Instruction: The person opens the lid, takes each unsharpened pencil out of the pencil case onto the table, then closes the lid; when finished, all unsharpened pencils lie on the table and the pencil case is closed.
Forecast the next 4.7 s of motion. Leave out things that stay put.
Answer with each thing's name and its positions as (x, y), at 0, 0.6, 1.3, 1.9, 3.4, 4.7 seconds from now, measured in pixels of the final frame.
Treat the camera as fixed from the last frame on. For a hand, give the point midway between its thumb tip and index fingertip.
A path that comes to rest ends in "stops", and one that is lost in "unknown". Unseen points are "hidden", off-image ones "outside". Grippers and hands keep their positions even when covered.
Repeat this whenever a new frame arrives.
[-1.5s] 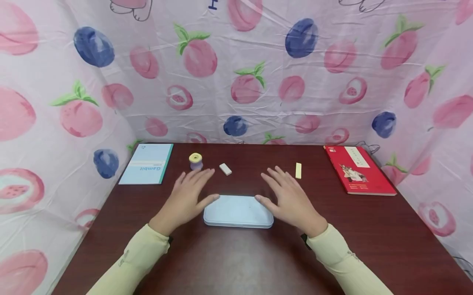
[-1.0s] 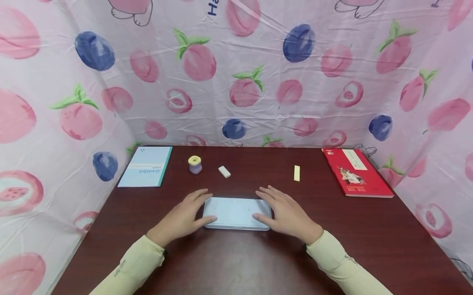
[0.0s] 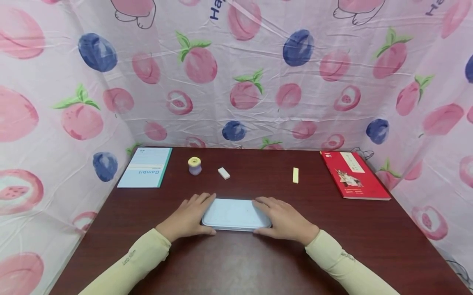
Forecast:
light blue pencil case lid: (236, 213) (235, 212) (235, 209) (236, 203) (238, 189) (238, 187)
right hand: (257, 217) (258, 217) (259, 213) (262, 206) (257, 182) (265, 209)

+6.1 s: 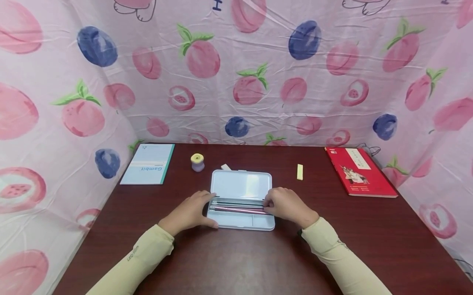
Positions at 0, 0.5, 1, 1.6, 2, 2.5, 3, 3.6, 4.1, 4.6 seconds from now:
dark blue pencil: (242, 204) (242, 203) (244, 204) (256, 204) (265, 203) (276, 202) (290, 200) (300, 200) stops
right hand: (270, 210) (269, 210) (273, 205) (287, 207) (294, 206) (305, 204) (319, 204) (330, 205) stops

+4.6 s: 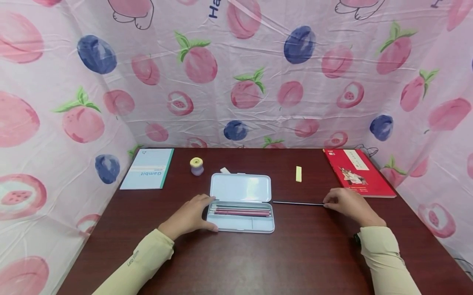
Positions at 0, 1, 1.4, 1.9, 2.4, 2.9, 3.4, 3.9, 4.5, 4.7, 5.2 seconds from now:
dark blue pencil: (300, 203) (310, 204) stops
right hand: (329, 207) (303, 195) (285, 201) (270, 210) stops

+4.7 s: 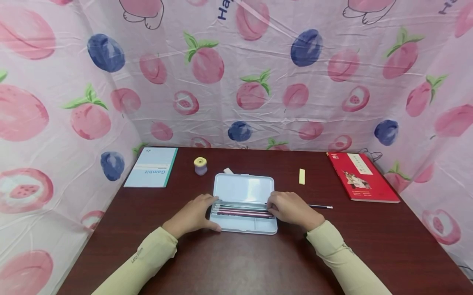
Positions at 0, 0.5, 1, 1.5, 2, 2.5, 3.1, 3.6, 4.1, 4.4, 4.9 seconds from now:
green pencil: (244, 207) (244, 207) (251, 208) (263, 210) (275, 211) (287, 212) (302, 215) (308, 217) stops
right hand: (274, 210) (275, 210) (284, 212) (294, 214) (305, 215) (317, 218) (332, 222) (340, 224) stops

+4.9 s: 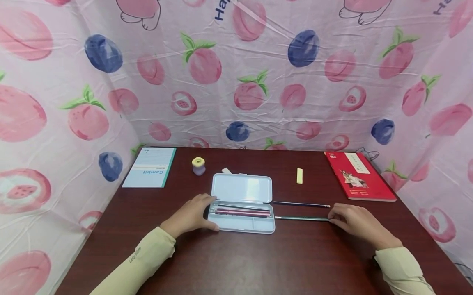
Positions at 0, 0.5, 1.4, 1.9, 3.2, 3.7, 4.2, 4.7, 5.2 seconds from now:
right hand: (334, 224) (333, 222) (322, 217) (290, 208) (272, 213) (271, 212) (270, 213) (272, 211) (281, 211)

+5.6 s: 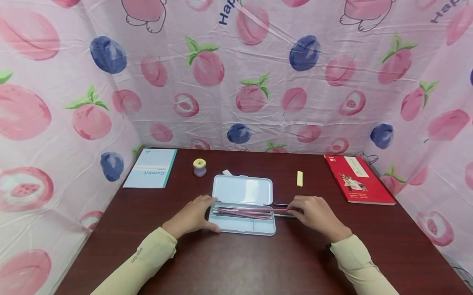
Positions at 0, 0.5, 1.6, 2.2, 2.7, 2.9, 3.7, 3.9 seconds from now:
pink-red pencil: (263, 211) (276, 213) (296, 218) (306, 221) stops
right hand: (292, 214) (305, 216) (329, 223) (340, 226) (338, 229) (336, 229) stops

